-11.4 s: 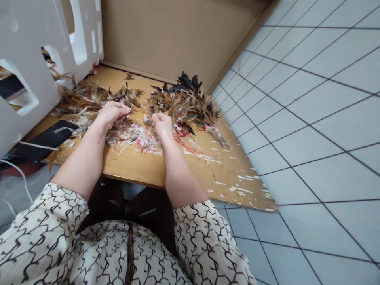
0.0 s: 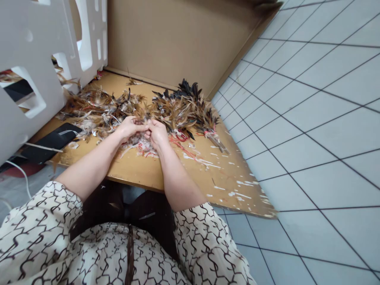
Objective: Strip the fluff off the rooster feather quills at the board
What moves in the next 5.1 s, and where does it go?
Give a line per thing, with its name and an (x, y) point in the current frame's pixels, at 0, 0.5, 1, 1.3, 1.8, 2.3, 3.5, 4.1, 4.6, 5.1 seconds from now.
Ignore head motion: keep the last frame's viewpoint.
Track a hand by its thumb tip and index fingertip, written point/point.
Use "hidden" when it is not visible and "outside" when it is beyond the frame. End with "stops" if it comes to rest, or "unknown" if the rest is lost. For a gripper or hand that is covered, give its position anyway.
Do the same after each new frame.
small bunch of brown feathers: (145, 120) (143, 123) (142, 124) (141, 125) (142, 124) (150, 117) (152, 119) (152, 121) (150, 124) (136, 108)
left hand: (153, 129)/(145, 126) (148, 129)/(141, 127) (147, 124)/(139, 125) (147, 125)/(139, 125) (149, 121)/(139, 122) (149, 119)/(147, 121) (150, 125)/(147, 127) (149, 125)/(146, 128) (146, 127)/(145, 128) (134, 117)/(135, 117)
right hand: (144, 118)/(148, 125) (137, 126)/(144, 129) (141, 120)/(141, 127) (138, 128)/(139, 132) (137, 128)/(141, 132) (143, 118)/(144, 120) (144, 118)/(145, 120) (143, 119)/(144, 121) (152, 112)/(153, 118) (159, 114)/(156, 118)

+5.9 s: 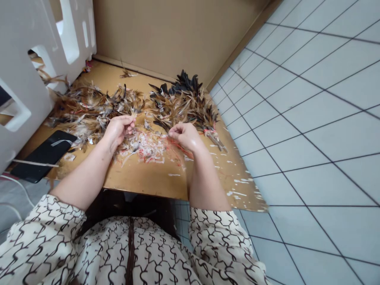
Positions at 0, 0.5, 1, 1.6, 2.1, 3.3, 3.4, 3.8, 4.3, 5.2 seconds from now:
small bunch of brown feathers: (137, 112) (134, 107) (133, 106) (135, 107) (123, 102) (129, 105) (130, 106) (130, 106) (139, 112) (141, 113)
red string: hidden hidden hidden hidden hidden (175, 142) (174, 140) (175, 139) (168, 134) (165, 140)
left hand: (133, 120)/(134, 120) (133, 116)/(133, 117) (133, 115)/(133, 116) (135, 116)/(134, 116) (124, 112)/(124, 111) (129, 115)/(129, 114) (129, 115)/(129, 114) (130, 115)/(130, 115) (138, 118)/(137, 119) (139, 120)/(139, 120)
right hand: (168, 134)/(167, 135) (142, 135)/(144, 138) (155, 133)/(156, 134) (155, 133)/(155, 133) (172, 136)/(171, 138) (184, 144)/(180, 144) (182, 143)/(178, 143) (179, 139)/(178, 140) (169, 131)/(170, 132) (169, 143)/(168, 144)

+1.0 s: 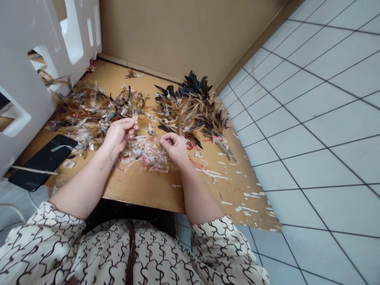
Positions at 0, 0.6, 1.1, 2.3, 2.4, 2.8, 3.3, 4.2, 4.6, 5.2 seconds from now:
small bunch of brown feathers: (136, 112) (138, 113) (126, 107) (132, 111) (133, 111) (133, 112) (142, 118) (144, 120) (144, 120) (153, 132)
red string: hidden hidden hidden (180, 150) (179, 148) (180, 147) (172, 143) (169, 147) (180, 132) (156, 144)
left hand: (135, 122)/(136, 123) (137, 123)/(137, 123) (126, 118)/(127, 117) (131, 121)/(132, 120) (131, 121)/(132, 121) (132, 121)/(133, 121) (141, 125)/(140, 126) (142, 127)/(142, 127) (142, 127)/(141, 127) (148, 134)/(146, 140)
right hand: (159, 140)/(160, 141) (159, 140)/(159, 141) (177, 143)/(176, 146) (190, 152)/(185, 152) (188, 152)/(183, 151) (185, 148)/(184, 148) (174, 139)/(175, 140) (173, 151)/(172, 152) (183, 138)/(183, 138) (159, 147)/(157, 148)

